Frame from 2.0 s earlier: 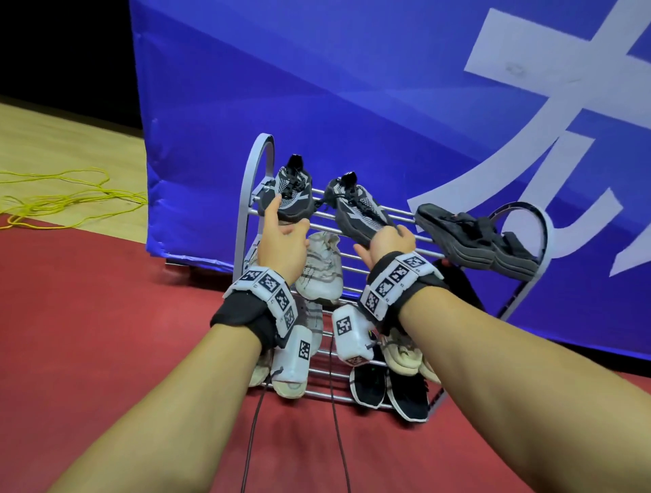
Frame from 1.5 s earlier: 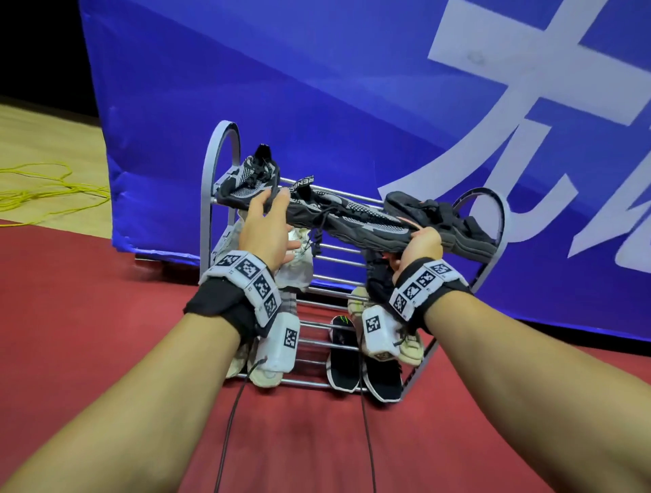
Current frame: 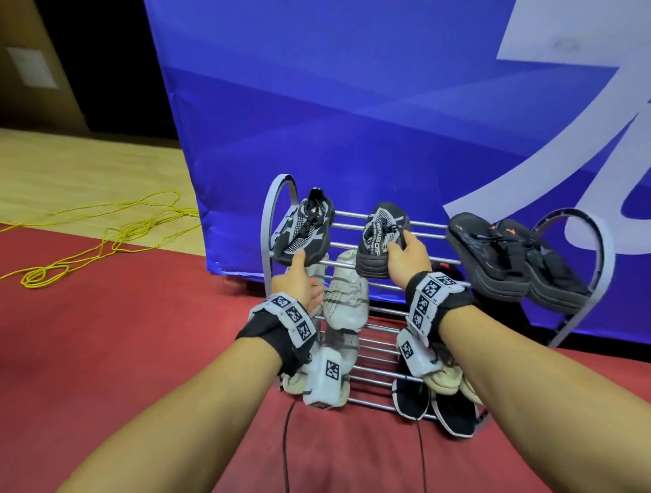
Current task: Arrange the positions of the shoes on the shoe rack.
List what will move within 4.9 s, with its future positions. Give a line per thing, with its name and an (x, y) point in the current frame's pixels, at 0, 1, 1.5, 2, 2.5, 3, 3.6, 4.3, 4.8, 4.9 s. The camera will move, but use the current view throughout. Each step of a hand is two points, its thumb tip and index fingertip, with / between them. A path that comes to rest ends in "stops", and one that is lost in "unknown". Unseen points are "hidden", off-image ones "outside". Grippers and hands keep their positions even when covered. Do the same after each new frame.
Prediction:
black and gray mesh sneaker: (305, 229) (325, 186) (325, 226) (328, 228) (305, 223) (306, 225) (305, 232) stops
black and gray mesh sneaker: (382, 239) (390, 216) (390, 216) (380, 228) (349, 219) (348, 223) (349, 236) stops
white sneaker with green heel tab: (347, 292) (347, 292) (347, 292) (347, 292) (347, 292) (347, 292) (347, 292) (369, 300) (361, 329) (362, 323)
left hand: (302, 248)/(313, 270) (301, 131)/(288, 144) (324, 226)/(316, 234) (337, 252)/(315, 239) (322, 234)/(292, 227) (321, 250)/(291, 233) (305, 309)/(296, 300) (318, 326)/(318, 306) (318, 302)/(309, 288) (313, 308)/(309, 288)
right hand: (391, 243)/(387, 236) (339, 221)/(352, 186) (346, 217)/(345, 226) (350, 250)/(390, 223) (323, 231)/(350, 220) (330, 229)/(357, 217) (343, 296)/(363, 279) (390, 332)/(387, 325) (413, 346)/(406, 343) (420, 328)/(405, 329)

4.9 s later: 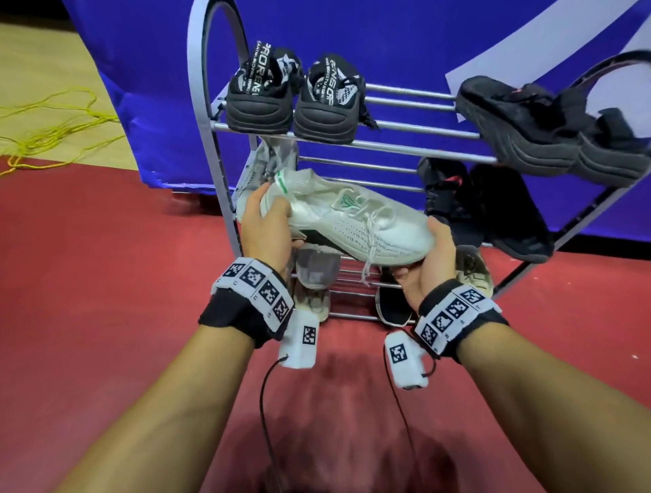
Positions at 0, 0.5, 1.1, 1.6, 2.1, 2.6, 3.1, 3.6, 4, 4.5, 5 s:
white sneaker with green heel tab: (351, 221) (343, 201) (360, 190) (356, 189) (348, 184) (348, 184) (348, 184) (348, 184) (345, 189) (340, 190) (315, 185)
white sneaker with green heel tab: (264, 169) (264, 169) (264, 169) (259, 180) (303, 201) (328, 188) (306, 174) (275, 179) (279, 183) (278, 182) (270, 180)
left hand: (284, 206)/(276, 181) (331, 237)/(298, 217) (285, 215)/(243, 197) (251, 226)/(248, 200) (237, 246)/(252, 231) (261, 209)/(257, 197) (298, 189)/(311, 189) (274, 202)/(273, 192) (277, 206)/(266, 196) (293, 213)/(256, 188) (278, 206)/(244, 183)
right hand: (423, 224)/(402, 228) (329, 220)/(359, 212) (387, 201)/(395, 194) (370, 212)/(373, 185) (386, 174)/(369, 175) (417, 176)/(400, 191) (314, 185)/(325, 173) (268, 208)/(293, 199) (349, 197)/(376, 178) (321, 222)/(366, 193) (293, 216)/(336, 185)

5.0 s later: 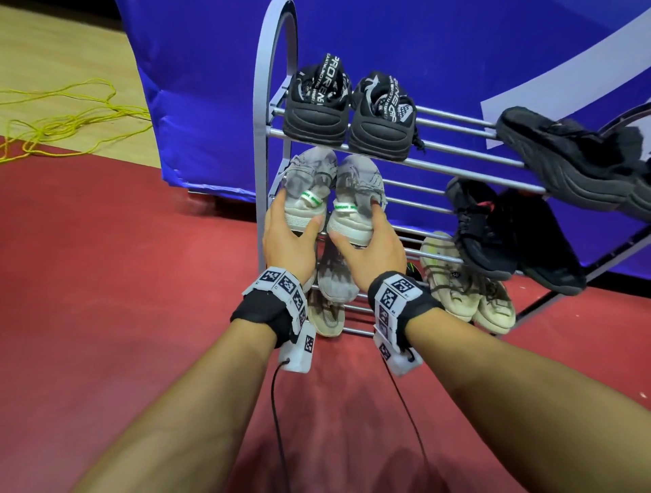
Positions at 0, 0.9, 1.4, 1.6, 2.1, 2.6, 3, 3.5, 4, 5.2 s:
white sneaker with black heel lettering: (336, 274) (336, 274) (336, 274) (350, 272) (375, 277) (380, 302) (349, 282) (292, 264) (288, 262) (309, 262)
white sneaker with black heel lettering: (311, 274) (311, 274) (311, 274) (316, 272) (319, 264) (316, 248) (316, 248) (323, 269) (352, 270) (391, 303)
left hand: (316, 216)/(282, 190) (302, 289)/(293, 275) (311, 302)/(291, 278) (309, 296)/(300, 272) (327, 293)/(315, 277) (329, 257)/(321, 261) (302, 288)/(301, 268) (278, 283)/(280, 259) (276, 284)/(277, 258) (337, 267)/(341, 272)
right hand: (332, 228)/(374, 200) (362, 297)/(379, 282) (341, 291)/(365, 278) (335, 297)/(349, 280) (390, 303)/(389, 291) (425, 310)/(421, 300) (407, 281)/(413, 269) (312, 283)/(330, 276) (368, 295)/(369, 282) (451, 300)/(441, 296)

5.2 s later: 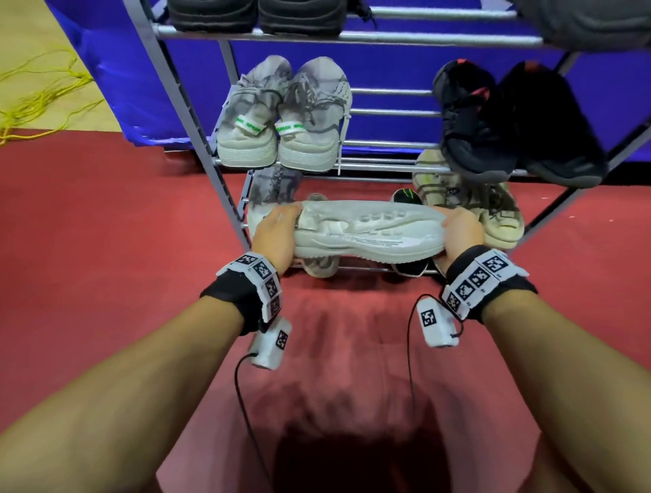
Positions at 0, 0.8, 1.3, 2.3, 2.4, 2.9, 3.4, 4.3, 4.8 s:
white sneaker with black heel lettering: (366, 231) (332, 198) (318, 204) (317, 201) (316, 201) (316, 202) (320, 196) stops
left hand: (300, 200)/(309, 205) (308, 223)/(301, 205) (261, 224)/(240, 209) (267, 219)/(254, 208) (267, 221)/(253, 209) (273, 231)/(248, 242) (390, 234)/(384, 231) (456, 227)/(435, 210) (401, 282)/(403, 269)
right hand: (442, 219)/(434, 217) (324, 218)/(329, 213) (323, 221)/(320, 208) (310, 223)/(322, 208) (311, 222)/(322, 208) (309, 223)/(329, 206) (410, 222)/(436, 200) (501, 236)/(524, 220) (456, 278)/(468, 278)

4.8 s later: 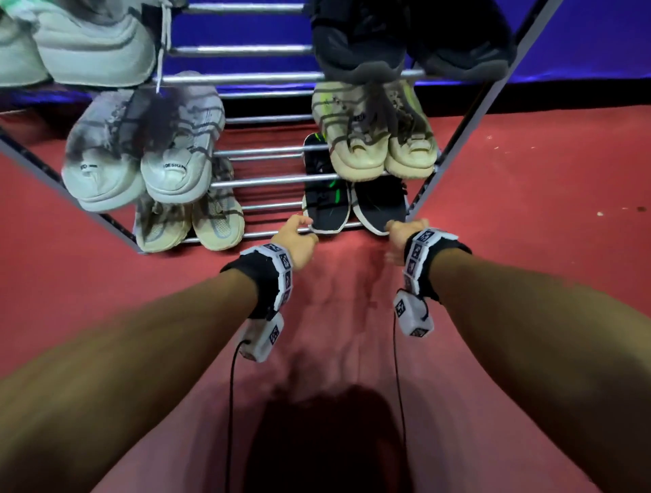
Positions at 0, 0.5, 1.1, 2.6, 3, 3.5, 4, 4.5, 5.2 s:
black sneaker with green stripes: (380, 203) (380, 202) (386, 227) (352, 212) (367, 212) (380, 213) (381, 206) (381, 199) (381, 199)
black sneaker with green stripes: (325, 188) (325, 188) (304, 187) (301, 189) (305, 185) (303, 186) (280, 197) (277, 241) (318, 197)
left hand: (314, 241)/(315, 225) (321, 225)/(309, 216) (286, 221)/(275, 213) (334, 225)/(327, 212) (303, 222)/(277, 209) (284, 217)/(289, 216) (249, 218)/(244, 234) (189, 251)/(191, 253) (329, 202)/(312, 206)
right hand: (377, 227)/(392, 226) (379, 226)/(391, 220) (411, 271)/(416, 265) (336, 234)/(340, 225) (373, 233)/(375, 203) (383, 238)/(386, 241) (378, 233)/(389, 224) (336, 229)/(338, 238) (343, 227)/(343, 218)

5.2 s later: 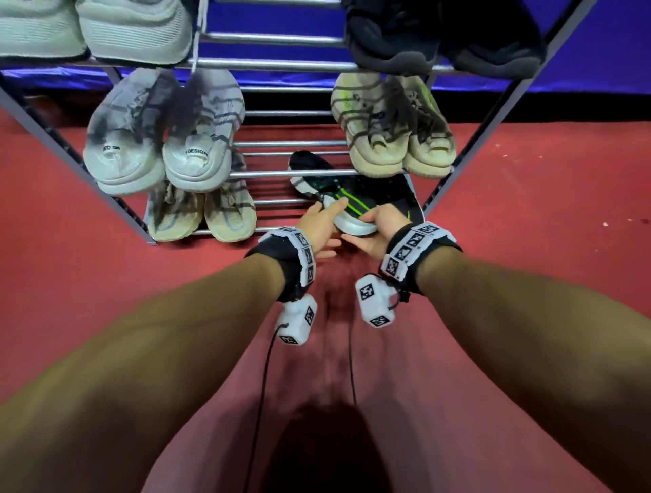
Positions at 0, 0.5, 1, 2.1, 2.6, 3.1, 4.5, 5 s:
black sneaker with green stripes: (334, 193) (335, 195) (332, 197) (340, 185) (339, 178) stops
cream sneaker with pastel stripes: (231, 205) (231, 205) (231, 205) (231, 205) (231, 205) (226, 202) (286, 220) (278, 244)
left hand: (346, 198)/(326, 202) (335, 223)/(327, 199) (335, 237)/(322, 214) (343, 226)/(334, 215) (261, 223)/(273, 219) (167, 232)/(171, 219) unknown
right hand: (358, 223)/(357, 215) (365, 226)/(363, 219) (407, 231)/(427, 230) (375, 238)/(372, 248) (285, 224)/(287, 231) (193, 232)/(217, 223) (316, 231)/(316, 226) (328, 233)/(322, 231)

